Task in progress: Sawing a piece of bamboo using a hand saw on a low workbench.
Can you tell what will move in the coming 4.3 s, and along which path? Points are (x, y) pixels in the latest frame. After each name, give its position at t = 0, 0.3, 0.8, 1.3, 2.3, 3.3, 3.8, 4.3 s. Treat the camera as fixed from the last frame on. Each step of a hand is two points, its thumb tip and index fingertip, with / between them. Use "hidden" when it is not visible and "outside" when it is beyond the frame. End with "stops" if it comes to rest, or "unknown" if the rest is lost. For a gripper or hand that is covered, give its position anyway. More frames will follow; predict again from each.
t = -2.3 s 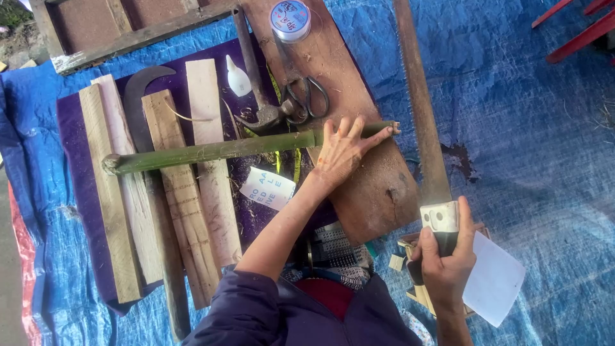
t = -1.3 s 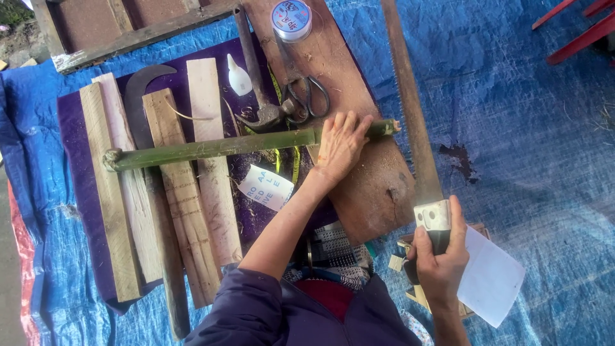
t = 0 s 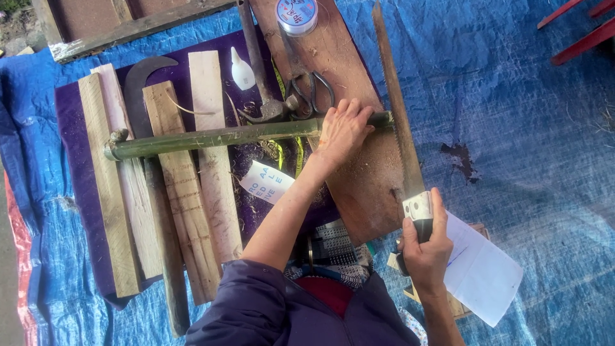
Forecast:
hand saw: (406, 149) (406, 149) (400, 133) (399, 133) (404, 154) (400, 136) (402, 142) (405, 155)
left hand: (372, 128)/(368, 115) (381, 115)/(367, 114) (381, 102)/(374, 109) (382, 105)/(374, 109) (381, 105)/(373, 109) (380, 105)/(373, 110) stops
right hand: (407, 219)/(436, 189) (406, 220)/(433, 190) (400, 197)/(425, 163) (397, 200)/(420, 166) (403, 219)/(427, 186) (397, 204)/(421, 169) (402, 211)/(429, 178) (405, 231)/(433, 200)

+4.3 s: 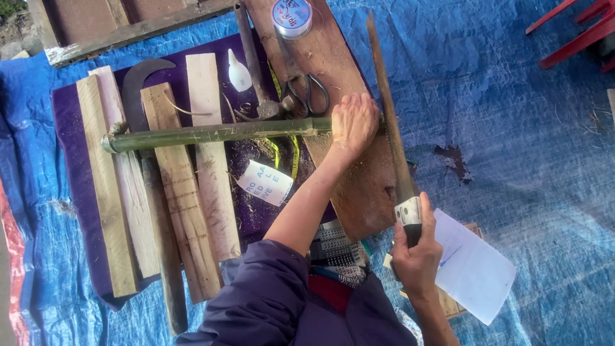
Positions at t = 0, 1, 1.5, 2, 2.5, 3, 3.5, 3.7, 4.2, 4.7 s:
hand saw: (398, 152) (392, 145) (394, 151) (392, 131) (391, 131) (394, 145) (395, 148) (408, 141) (399, 158) (392, 139)
right hand: (399, 225)/(425, 195) (391, 215)/(414, 181) (398, 219)/(421, 186) (392, 198)/(417, 165) (390, 196)/(413, 162) (398, 212)/(422, 177) (397, 217)/(426, 184) (406, 211)/(436, 180) (400, 230)/(428, 201) (397, 224)/(421, 190)

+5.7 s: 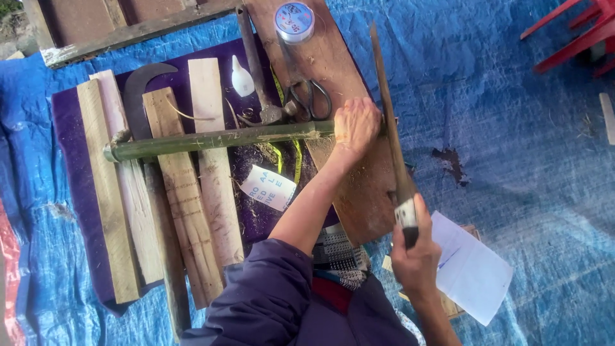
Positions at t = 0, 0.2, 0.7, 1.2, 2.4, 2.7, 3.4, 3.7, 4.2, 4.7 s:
hand saw: (397, 158) (394, 141) (396, 156) (396, 152) (394, 148) (394, 146) (397, 156) (396, 151) (396, 159) (394, 141)
right hand: (397, 227)/(421, 196) (391, 201)/(412, 168) (394, 225)/(415, 191) (396, 218)/(418, 186) (392, 208)/(415, 172) (393, 210)/(416, 174) (396, 225)/(421, 196) (396, 218)/(417, 187) (395, 227)/(417, 194) (393, 203)/(415, 167)

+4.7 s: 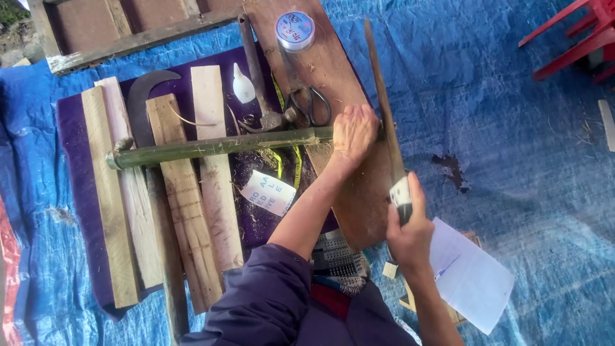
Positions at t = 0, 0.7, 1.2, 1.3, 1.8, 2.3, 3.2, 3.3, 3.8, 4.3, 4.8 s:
hand saw: (392, 144) (396, 154) (395, 142) (395, 143) (398, 155) (399, 159) (427, 150) (429, 150) (434, 152) (433, 153) (430, 155)
left hand: (373, 118)/(366, 121) (370, 111)/(366, 119) (373, 117)/(366, 120) (373, 116)/(366, 120) (371, 115)/(364, 118) (370, 111)/(366, 119) (387, 139)/(374, 127) (380, 135)/(375, 126) (375, 135)/(371, 124) (366, 132)/(377, 110) (362, 126)/(389, 117)
right hand: (391, 205)/(412, 170) (396, 219)/(418, 188) (392, 201)/(415, 166) (391, 205)/(412, 170) (399, 218)/(420, 182) (401, 227)/(427, 195) (423, 227)/(456, 198) stops

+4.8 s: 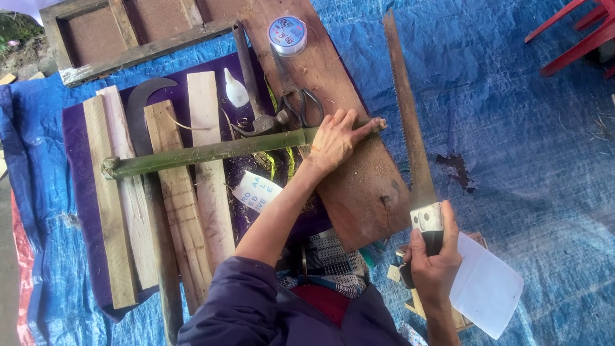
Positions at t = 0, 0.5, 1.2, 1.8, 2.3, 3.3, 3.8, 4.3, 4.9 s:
hand saw: (417, 156) (415, 156) (410, 159) (402, 162) (396, 161) (387, 148) (388, 148) (388, 155) (389, 155)
left hand: (353, 128)/(379, 118) (355, 134)/(377, 128) (364, 134)/(352, 124) (366, 131)/(356, 122) (367, 129)/(356, 121) (366, 114)/(359, 119) stops
right hand: (414, 231)/(446, 201) (414, 232)/(445, 202) (410, 232)/(440, 202) (402, 232)/(430, 201) (399, 229)/(424, 200) (389, 213)/(409, 180) (390, 216)/(413, 184) (391, 223)/(413, 188) (392, 223)/(416, 189)

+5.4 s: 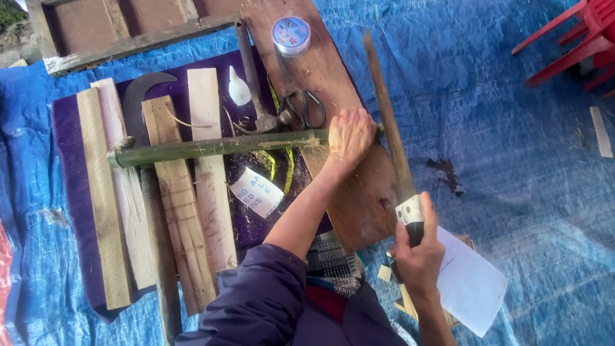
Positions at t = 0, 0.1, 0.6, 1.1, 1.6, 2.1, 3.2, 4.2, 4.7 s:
hand saw: (399, 160) (407, 156) (401, 172) (394, 156) (397, 166) (394, 156) (395, 162) (396, 159) (400, 161)
left hand: (369, 117)/(362, 124) (369, 116)/(362, 125) (372, 114)/(362, 125) (373, 116)/(363, 124) (371, 116)/(364, 125) (372, 116)/(364, 123) (362, 305)/(389, 308) (378, 121)/(381, 116) (353, 138)/(352, 124)
right hand: (401, 223)/(426, 191) (407, 227)/(434, 195) (401, 239)/(427, 208) (395, 222)/(417, 190) (397, 235)/(422, 201) (395, 221)/(418, 188) (397, 227)/(420, 196) (397, 226)/(422, 196) (402, 227)/(427, 198)

